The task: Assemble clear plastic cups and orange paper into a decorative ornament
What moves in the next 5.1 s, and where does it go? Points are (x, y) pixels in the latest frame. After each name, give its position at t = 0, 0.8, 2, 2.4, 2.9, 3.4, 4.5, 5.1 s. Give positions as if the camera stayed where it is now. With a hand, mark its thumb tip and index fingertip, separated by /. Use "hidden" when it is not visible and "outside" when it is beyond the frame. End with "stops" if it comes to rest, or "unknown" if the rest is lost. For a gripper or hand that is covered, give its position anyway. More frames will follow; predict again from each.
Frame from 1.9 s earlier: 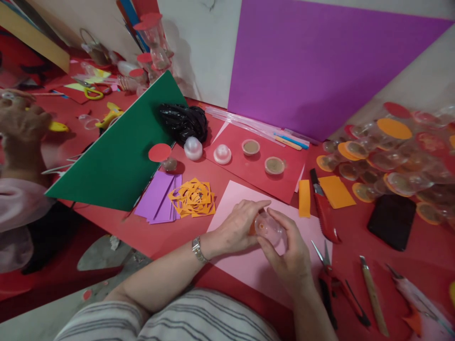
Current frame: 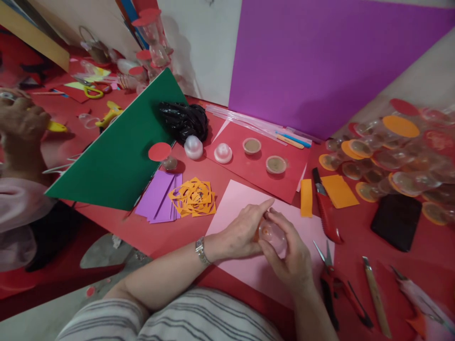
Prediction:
left hand: (273, 252)/(275, 198) (271, 249)/(272, 194) (272, 246)/(270, 191) (262, 242)/(269, 187) (271, 243)/(268, 189) (267, 244)/(269, 189) (272, 246)/(266, 187) (257, 240)/(264, 185)

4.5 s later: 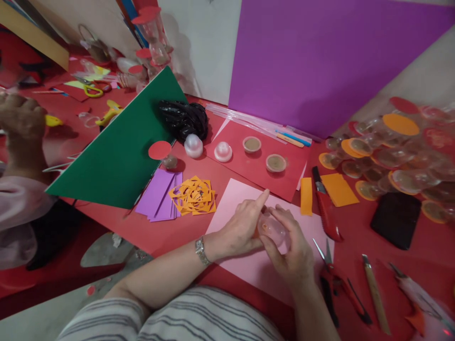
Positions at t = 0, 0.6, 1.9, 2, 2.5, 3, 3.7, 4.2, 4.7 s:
left hand: (272, 243)/(266, 185) (258, 238)/(264, 183) (272, 246)/(264, 183) (269, 244)/(264, 183) (272, 246)/(268, 186) (262, 239)/(266, 184) (265, 239)/(266, 184) (273, 242)/(267, 185) (261, 238)/(266, 184)
right hand: (263, 233)/(271, 210) (266, 234)/(274, 210) (265, 238)/(275, 214) (269, 239)/(281, 214) (262, 234)/(268, 213) (266, 235)/(276, 211) (269, 235)/(278, 212) (266, 234)/(274, 214) (265, 232)/(274, 210)

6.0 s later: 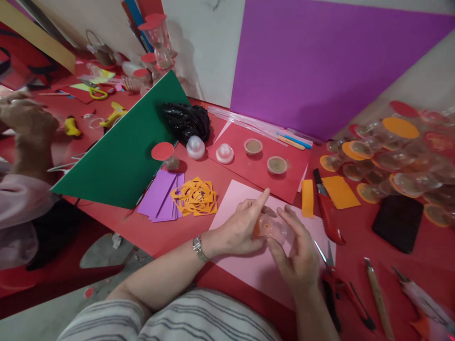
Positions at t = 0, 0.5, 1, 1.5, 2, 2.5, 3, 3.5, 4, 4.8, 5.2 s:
clear plastic cup hourglass with orange paper base: (272, 227) (272, 228) (271, 226) (269, 227) (273, 228) (264, 217) (268, 226) (269, 228) (272, 234) stops
left hand: (264, 241)/(268, 185) (274, 243)/(268, 186) (264, 240)/(269, 185) (269, 239)/(270, 185) (271, 240)/(270, 187) (270, 227)/(250, 173) (265, 240)/(270, 188) (270, 242)/(268, 186) (265, 249)/(273, 193) (270, 250)/(272, 192) (276, 253)/(271, 193)
right hand: (270, 236)/(280, 211) (268, 237)/(279, 214) (266, 233)/(275, 211) (270, 236)/(284, 213) (267, 235)/(277, 213) (296, 227)/(294, 211) (274, 235)/(282, 211) (269, 236)/(278, 212) (263, 238)/(270, 215) stops

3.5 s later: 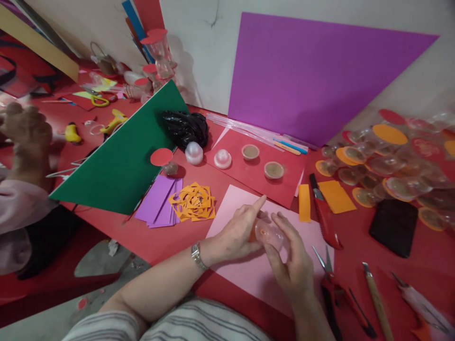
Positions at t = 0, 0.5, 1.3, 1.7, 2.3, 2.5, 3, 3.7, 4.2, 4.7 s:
left hand: (268, 247)/(266, 191) (264, 254)/(270, 198) (268, 256)/(270, 197) (275, 259)/(269, 198) (268, 259)/(271, 199) (272, 259)/(270, 200) (264, 254)/(268, 196) (261, 253)/(268, 195) (270, 253)/(267, 194) (268, 255)/(267, 195)
right hand: (267, 241)/(276, 217) (261, 243)/(267, 220) (261, 244)/(267, 220) (261, 245)/(269, 220) (260, 245)/(266, 220) (259, 245)/(265, 221) (263, 244)/(269, 219) (263, 245)/(271, 219) (263, 245)/(276, 218) (261, 243)/(267, 220)

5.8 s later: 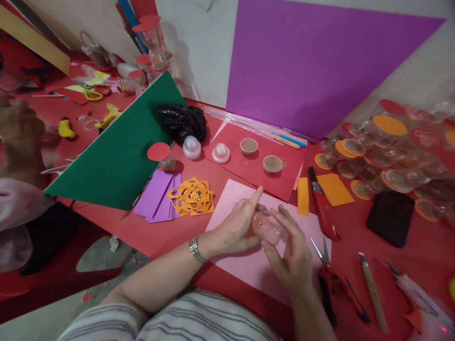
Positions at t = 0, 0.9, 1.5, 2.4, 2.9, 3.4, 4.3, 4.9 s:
clear plastic cup hourglass with orange paper base: (266, 227) (269, 228) (264, 224) (263, 218) (262, 217) (267, 219) (264, 217) (246, 199)
left hand: (265, 241)/(263, 185) (265, 242)/(266, 187) (270, 236)/(259, 182) (269, 241)/(254, 182) (271, 242)/(256, 183) (273, 253)/(268, 193) (274, 244)/(264, 193) (251, 212)/(253, 201)
right hand: (263, 237)/(274, 213) (264, 234)/(276, 210) (277, 237)/(293, 212) (260, 235)/(267, 210) (259, 242)/(268, 209) (264, 242)/(266, 209) (273, 242)/(264, 211) (281, 228)/(276, 215)

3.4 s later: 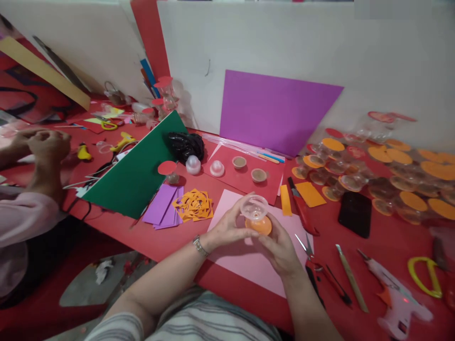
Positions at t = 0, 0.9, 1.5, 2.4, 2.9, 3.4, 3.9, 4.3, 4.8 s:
clear plastic cup hourglass with orange paper base: (257, 215) (254, 213) (239, 198) (253, 213) (250, 216) (250, 218) (254, 230) stops
left hand: (262, 237)/(256, 195) (263, 233)/(253, 195) (243, 206)/(245, 202) (257, 229)/(251, 191) (258, 235)/(251, 188) (259, 235)/(250, 187) (261, 248)/(258, 194) stops
right hand: (256, 233)/(256, 209) (262, 231)/(255, 210) (268, 221)/(264, 214) (260, 230)/(259, 209) (255, 233)/(264, 210) (268, 226)/(264, 216) (267, 221)/(264, 227) stops

